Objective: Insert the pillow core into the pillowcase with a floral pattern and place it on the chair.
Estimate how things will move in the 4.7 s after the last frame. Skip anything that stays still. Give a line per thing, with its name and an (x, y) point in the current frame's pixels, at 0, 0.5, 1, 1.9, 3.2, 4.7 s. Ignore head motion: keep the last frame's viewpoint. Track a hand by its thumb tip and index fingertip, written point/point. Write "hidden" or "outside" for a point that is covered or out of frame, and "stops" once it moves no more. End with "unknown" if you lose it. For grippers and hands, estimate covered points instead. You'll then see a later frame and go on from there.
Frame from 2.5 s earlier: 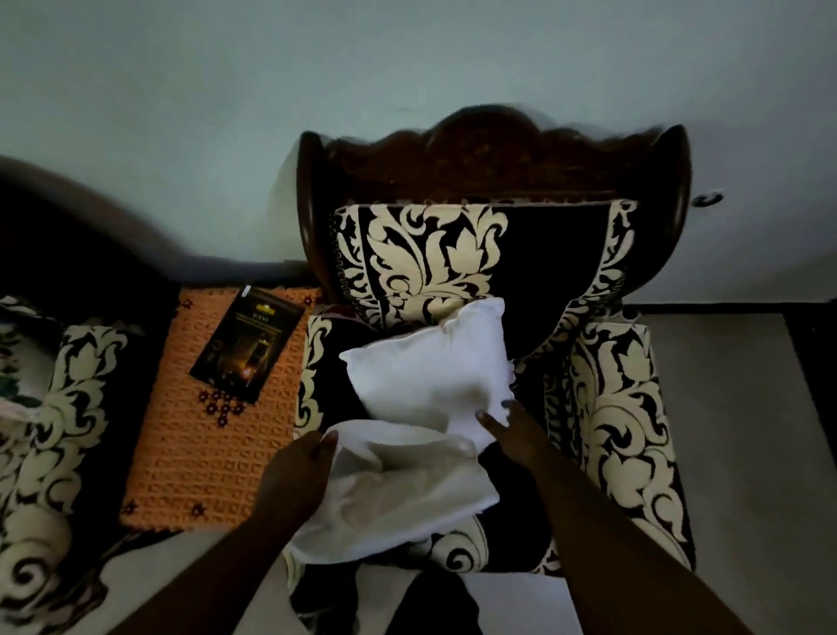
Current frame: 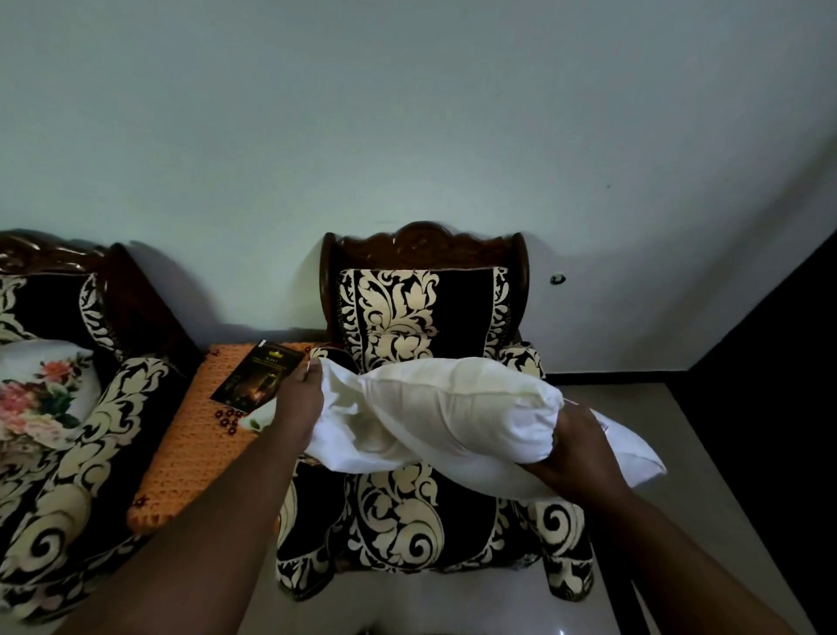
white pillow core: (490, 426) (515, 432) (530, 469) (483, 428) (454, 430) (441, 372)
white floral pillowcase: (343, 419) (390, 430) (386, 393) (364, 339) (367, 329) (299, 309)
left hand: (316, 359)/(319, 362) (380, 353)/(385, 361) (488, 378)/(483, 377) (435, 341)/(421, 345) (420, 315)/(412, 319) (369, 274)/(376, 271)
right hand: (515, 442)/(524, 419) (544, 463)/(548, 414) (466, 407)/(466, 393) (500, 405)/(521, 355) (467, 451)/(470, 439) (479, 376)/(550, 282)

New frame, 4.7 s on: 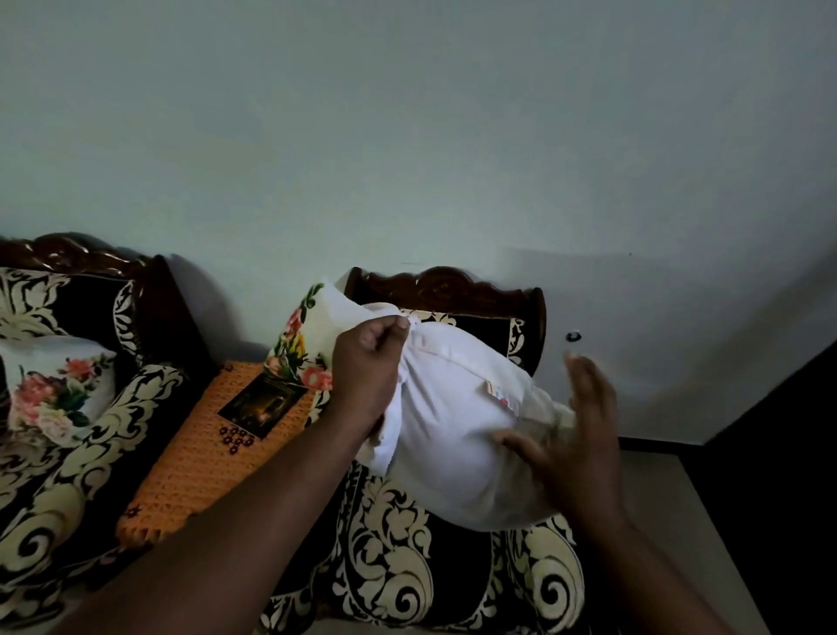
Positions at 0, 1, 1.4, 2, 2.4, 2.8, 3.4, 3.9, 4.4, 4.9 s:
white pillow core: (458, 426) (458, 489) (457, 486) (454, 485) (425, 517) (433, 501) (428, 505) (438, 464) (422, 470) (439, 470)
white floral pillowcase: (330, 347) (438, 343) (438, 342) (395, 348) (397, 372) (411, 358) (416, 354) (447, 366) (333, 374) (411, 324)
left hand: (399, 321)/(406, 319) (448, 399)/(452, 377) (446, 456)/(415, 388) (440, 419)/(427, 416) (450, 414)/(449, 388) (464, 432)/(495, 391) (468, 420)/(477, 374) (372, 401)/(366, 405) (384, 374)/(358, 360) (425, 372)/(406, 352)
right hand: (495, 435)/(571, 351) (467, 397)/(469, 395) (488, 395)/(487, 383) (472, 462)/(536, 373) (456, 467)/(472, 451) (466, 419)/(465, 411) (463, 411)/(454, 399) (518, 414)/(518, 409) (448, 428)/(445, 392) (479, 461)/(479, 418)

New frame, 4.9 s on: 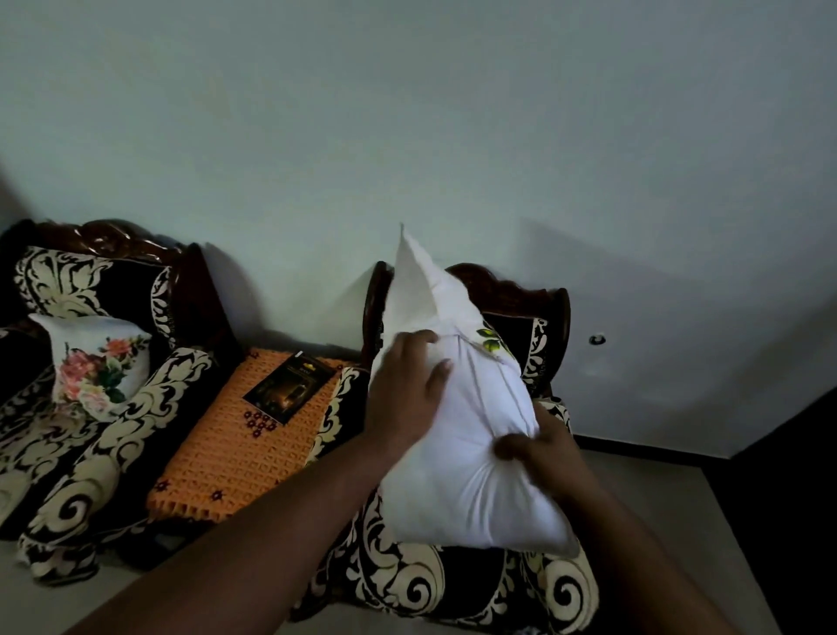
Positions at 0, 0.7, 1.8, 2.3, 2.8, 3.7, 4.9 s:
white pillow core: (460, 458) (433, 498) (475, 449) (472, 452) (467, 451) (493, 525) (510, 485)
white floral pillowcase: (438, 314) (402, 365) (494, 331) (454, 352) (409, 353) (475, 362) (482, 354)
left hand: (451, 362)/(432, 341) (480, 392)/(459, 371) (431, 382)/(409, 362) (402, 373)/(379, 364) (433, 357)/(417, 356) (528, 407)/(536, 408) (470, 476)/(431, 432)
right hand: (500, 452)/(501, 410) (452, 457)/(499, 424) (549, 393)/(551, 375) (546, 407)/(569, 445) (466, 440)/(488, 399) (500, 424)/(495, 417) (534, 378)/(543, 350)

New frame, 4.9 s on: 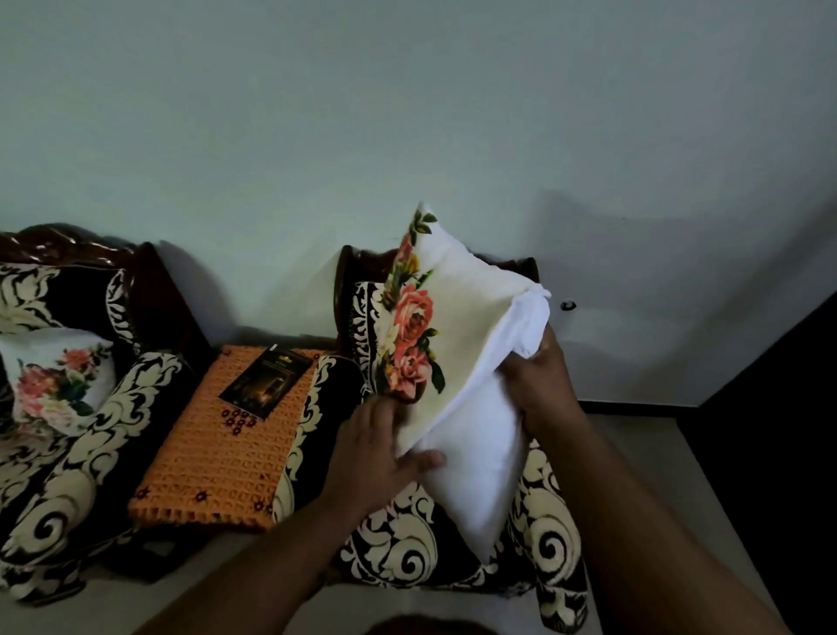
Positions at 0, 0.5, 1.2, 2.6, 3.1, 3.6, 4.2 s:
white pillow core: (477, 452) (464, 458) (547, 367) (439, 506) (452, 479) (481, 436) (507, 387)
white floral pillowcase: (445, 327) (346, 424) (462, 408) (387, 355) (405, 353) (415, 352) (401, 339)
left hand: (440, 447)/(401, 410) (428, 398)/(427, 390) (552, 473)/(522, 490) (516, 397)/(508, 394) (481, 335)/(478, 341) (463, 371)/(435, 369) (463, 345)/(454, 362)
right hand: (495, 346)/(502, 318) (445, 447)/(468, 435) (533, 382)/(537, 388) (456, 416)/(456, 413) (458, 387)/(460, 381) (481, 354)/(501, 326) (448, 414)/(486, 383)

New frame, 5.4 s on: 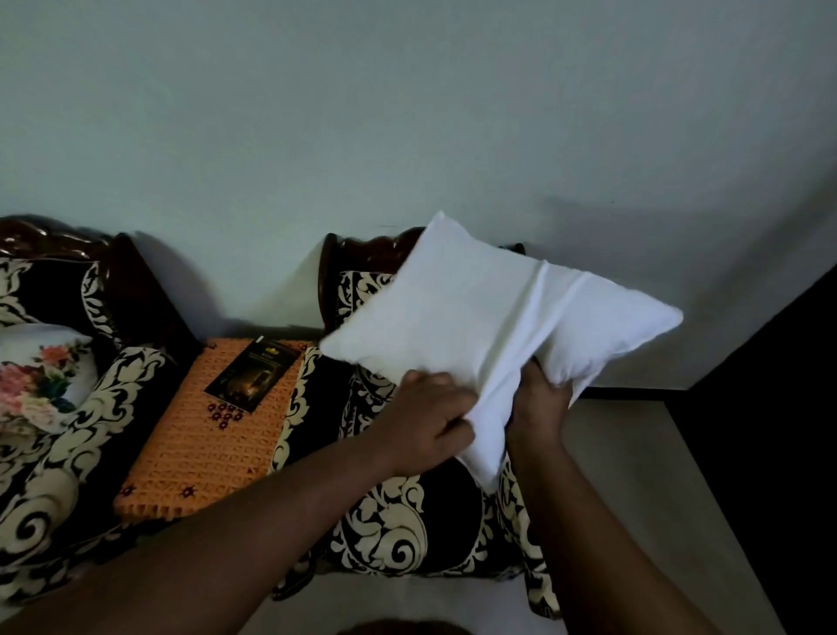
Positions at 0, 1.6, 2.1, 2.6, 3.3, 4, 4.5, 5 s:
white pillow core: (575, 334) (462, 464) (477, 406) (325, 419) (286, 384) (302, 363) (297, 388) (292, 383)
white floral pillowcase: (445, 321) (416, 338) (417, 415) (308, 435) (280, 401) (291, 373) (282, 379) (281, 373)
left hand: (471, 423)/(452, 423) (519, 350)/(498, 365) (422, 313)/(407, 338) (265, 371)/(268, 396) (288, 385)/(245, 344) (305, 370)/(294, 334) (300, 362)/(294, 335) (295, 350)/(285, 327)
right hand: (518, 342)/(529, 337) (486, 360)/(478, 368) (506, 360)/(526, 326) (365, 370)/(372, 375) (277, 357)/(307, 346) (290, 312)/(291, 306) (282, 331)/(284, 325) (260, 315)/(266, 315)

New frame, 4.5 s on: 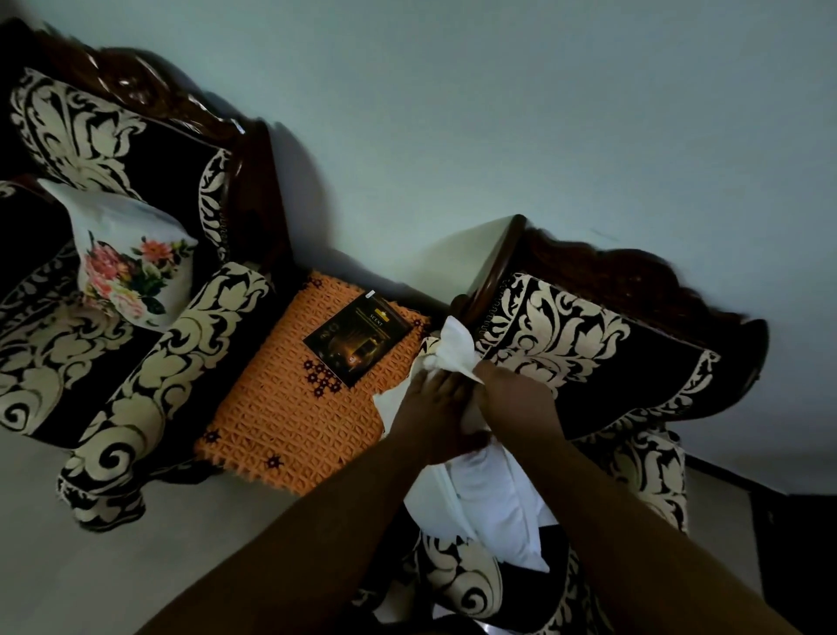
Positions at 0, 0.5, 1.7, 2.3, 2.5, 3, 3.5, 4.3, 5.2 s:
white pillow core: (481, 478) (482, 476) (479, 408) (459, 395) (457, 388) (472, 399) (480, 394) (451, 370) (449, 364)
white floral pillowcase: (460, 452) (466, 450) (465, 412) (458, 412) (457, 407) (458, 414) stops
left hand: (491, 439)/(475, 379) (487, 418)/(469, 366) (512, 530)/(511, 482) (494, 472)/(489, 449) (504, 478)/(500, 439) (502, 543)/(504, 477) (522, 546)/(512, 470) (497, 485)/(473, 403) (498, 466)/(486, 386)
right hand: (477, 386)/(478, 375) (460, 359)/(462, 355) (537, 483)/(530, 482) (511, 479)/(526, 483) (518, 484)/(519, 469) (515, 477)/(519, 472) (505, 487)/(512, 481) (473, 438)/(487, 435) (475, 391)/(483, 394)

